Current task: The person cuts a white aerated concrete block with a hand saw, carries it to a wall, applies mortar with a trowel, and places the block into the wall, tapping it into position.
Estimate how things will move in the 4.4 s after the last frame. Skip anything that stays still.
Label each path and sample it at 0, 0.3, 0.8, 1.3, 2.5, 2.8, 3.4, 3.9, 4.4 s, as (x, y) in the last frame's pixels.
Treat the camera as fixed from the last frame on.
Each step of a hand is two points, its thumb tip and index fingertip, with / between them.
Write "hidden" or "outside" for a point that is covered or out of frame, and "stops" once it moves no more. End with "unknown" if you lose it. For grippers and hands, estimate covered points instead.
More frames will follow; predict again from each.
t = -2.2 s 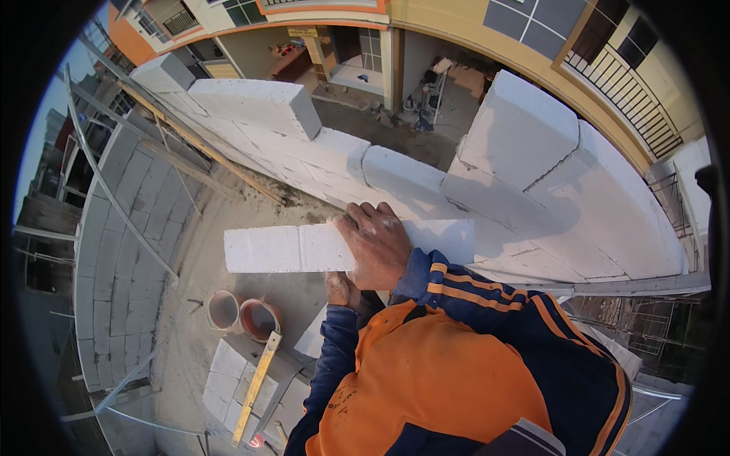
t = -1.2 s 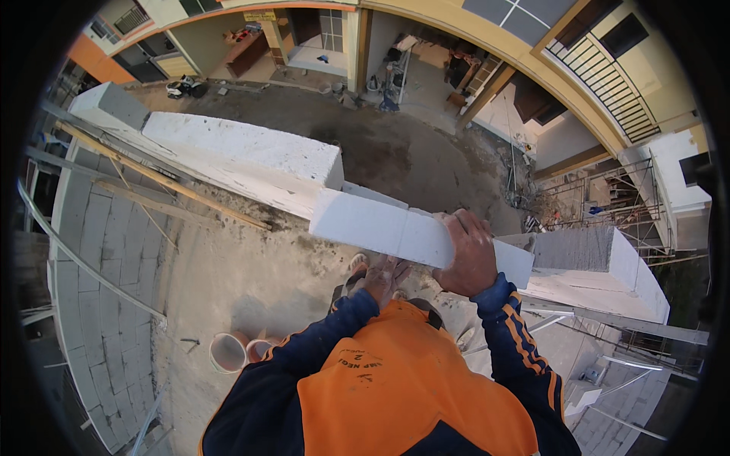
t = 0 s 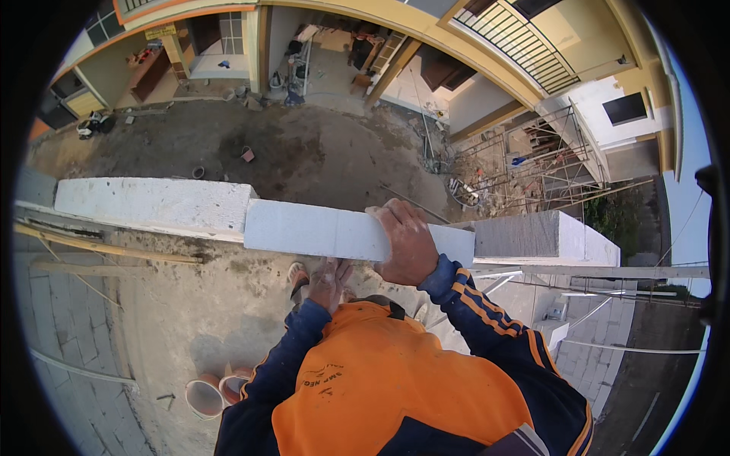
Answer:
white aerated concrete block: (356, 235) (348, 233) (346, 225) (354, 220) (370, 222) (393, 223) (397, 235) (399, 232) (386, 257)
left hand: (327, 261)/(336, 248) (317, 254)/(328, 244) (319, 250)/(330, 242) (268, 253)/(255, 230) (289, 229)/(314, 173) (348, 229)/(367, 184) (345, 235)/(377, 203) (343, 247)/(378, 208) (333, 272)/(359, 232)
right hand: (378, 256)/(373, 213) (368, 256)/(364, 212) (369, 250)/(364, 205) (368, 243)/(370, 192) (379, 243)/(424, 218) (320, 340)/(328, 344) (279, 378)/(275, 383) (336, 367)/(337, 371) (415, 275)/(391, 259)

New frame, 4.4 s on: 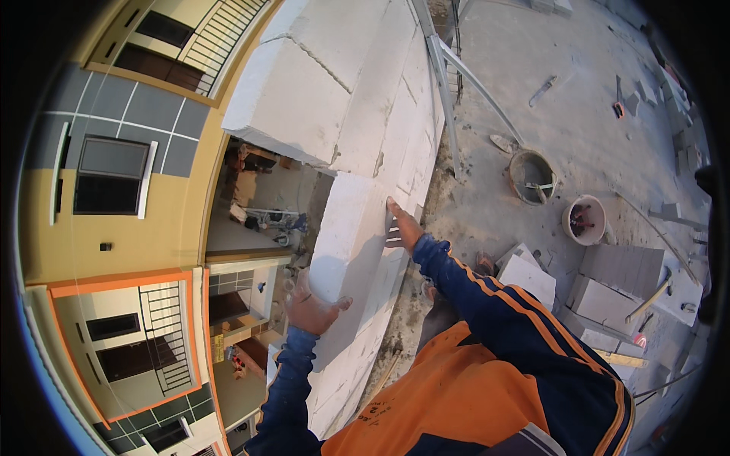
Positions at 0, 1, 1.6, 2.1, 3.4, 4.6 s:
white aerated concrete block: (348, 245) (420, 310) (431, 291) (433, 294) (407, 400) (403, 381)
mortar-covered steel trowel: (537, 189) (529, 173) (536, 192) (537, 200) (386, 289) (386, 295)
left hand: (346, 301)/(316, 272) (428, 346)/(388, 327) (436, 327)/(401, 308) (435, 328)/(410, 310) (424, 418)/(408, 424) (412, 404)/(401, 406)
right hand: (391, 198)/(387, 209) (525, 177)/(525, 176) (530, 205)/(532, 204) (542, 219)/(548, 222) (430, 306)/(421, 294) (426, 306)/(417, 296)

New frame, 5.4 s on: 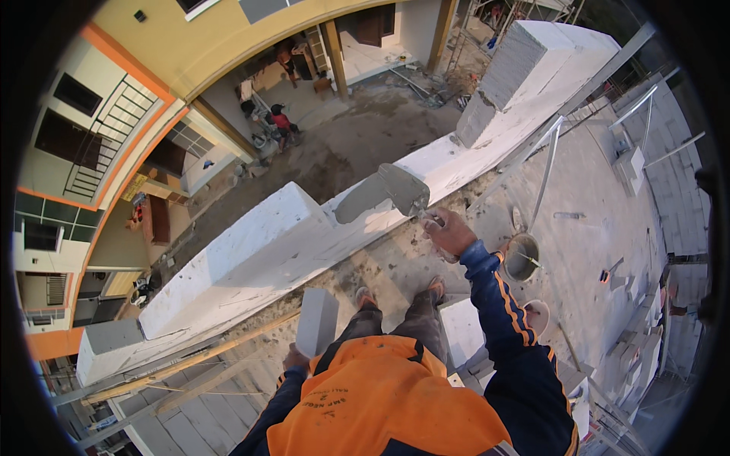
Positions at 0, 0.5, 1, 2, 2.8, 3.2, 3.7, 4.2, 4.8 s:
white aerated concrete block: (317, 323) (323, 321) (329, 311) (379, 288) (386, 288) (358, 300) (312, 331) (314, 333) (318, 324)
mortar-covered steel trowel: (411, 196) (452, 180) (539, 256) (512, 250) (533, 259) (509, 238) (433, 165) (456, 161) (378, 215)
left hand: (317, 355)/(296, 346) (323, 354)/(299, 343) (319, 349)/(299, 325) (376, 326)/(344, 293) (377, 323)/(356, 292) (344, 334)/(330, 310) (305, 360)/(286, 348) (309, 365)/(297, 362) (312, 350)/(297, 346)
right hand: (422, 223)/(424, 222) (466, 209)/(460, 212) (535, 264)/(530, 267) (508, 253)/(508, 259) (521, 265)/(521, 271) (493, 267)/(498, 271) (428, 189)/(416, 183) (457, 183)/(456, 192) (397, 255)/(402, 245)

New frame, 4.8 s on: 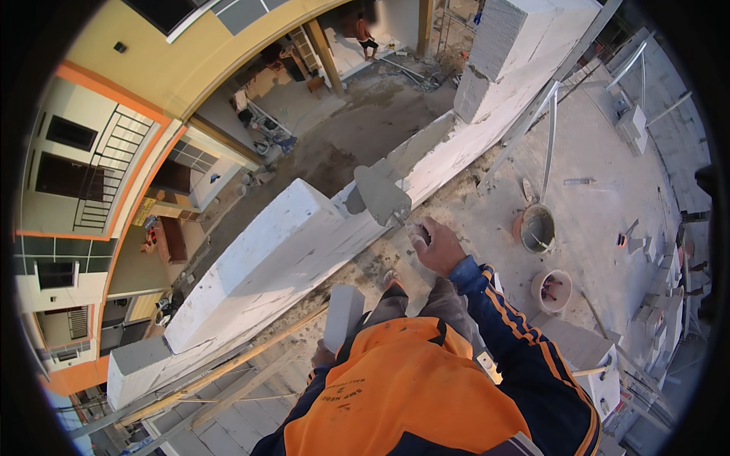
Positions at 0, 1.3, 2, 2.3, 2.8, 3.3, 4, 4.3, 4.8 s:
white aerated concrete block: (343, 318) (338, 308) (380, 297) (386, 291) (376, 300) (376, 306) (397, 303) (380, 310) (341, 336)
mortar-covered steel trowel: (388, 201) (526, 257) (549, 223) (529, 209) (502, 255) (485, 230) (502, 221) (437, 216) (341, 211)
gray mortar bucket: (536, 228) (536, 228) (530, 225) (495, 223) (486, 227) stops
left hand: (340, 344)/(324, 342) (329, 341)/(312, 325) (375, 337)/(358, 313) (384, 329)/(361, 300) (377, 335)/(353, 311) (379, 343)/(357, 320) (395, 339)/(374, 321) (376, 348)/(356, 330) (348, 366)/(324, 358)
right hand: (412, 238)/(416, 228) (512, 270)/(512, 268) (533, 224)/(534, 224) (503, 210)/(507, 208) (498, 266)/(501, 272) (484, 242)/(486, 242) (519, 237)/(520, 235) (473, 251)/(469, 242) (365, 276)/(371, 256)

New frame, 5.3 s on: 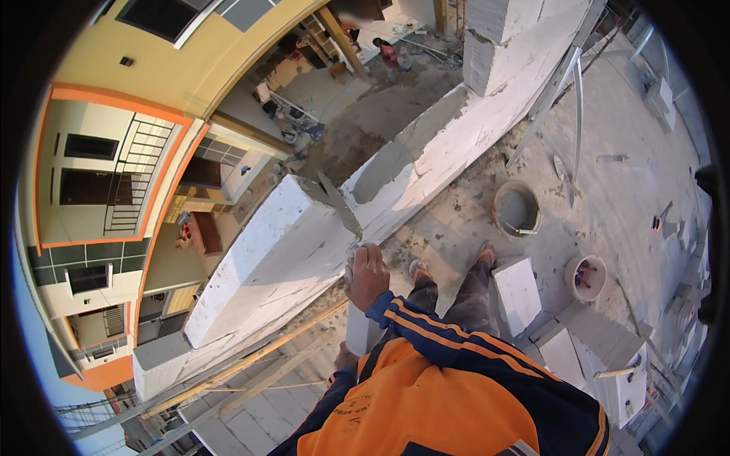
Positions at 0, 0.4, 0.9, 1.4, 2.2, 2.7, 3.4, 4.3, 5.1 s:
white aerated concrete block: (362, 328) (371, 311) (370, 311) (365, 314) (367, 312) (362, 311) (364, 310) (373, 303) (404, 297)
mortar-covered steel trowel: (343, 212) (371, 211) (365, 218) (352, 211) (382, 228) (369, 210) (380, 198) (537, 208) (521, 205)
left hand: (368, 352)/(347, 344) (369, 343)/(349, 334) (364, 342)/(348, 333) (368, 346)/(346, 338) (365, 342)/(346, 336) (365, 343)/(341, 334) (366, 343)/(343, 334) (372, 345)/(348, 325) (406, 339)/(381, 318)
right hand: (353, 273)/(362, 260) (383, 272)/(393, 253) (377, 272)/(386, 252) (365, 272)/(372, 251) (387, 296)/(396, 280) (401, 263)/(407, 245) (399, 245)/(408, 233) (543, 229)/(547, 228) (533, 218)/(535, 216)

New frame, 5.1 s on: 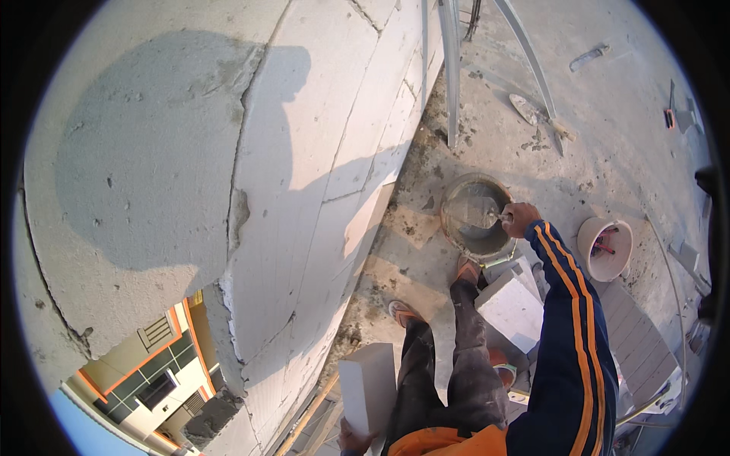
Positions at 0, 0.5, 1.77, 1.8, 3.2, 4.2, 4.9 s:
white aerated concrete block: (368, 388) (354, 377) (345, 395) (346, 394) (362, 392) (366, 383) (372, 379)
mortar-covered steel trowel: (481, 212) (412, 304) (495, 262) (503, 254) (487, 231) (259, 298) (204, 314)
left hand: (378, 433)/(349, 419) (366, 415)/(341, 404) (359, 429)/(339, 420) (360, 430)/(338, 420) (376, 430)/(350, 421) (379, 411)/(368, 406) (385, 404)/(375, 401)
right hand: (506, 226)/(507, 219) (472, 356)/(483, 339) (529, 282)/(530, 277) (530, 275)/(531, 270) (507, 259)/(515, 248) (317, 331)/(351, 315) (240, 376)/(290, 335)

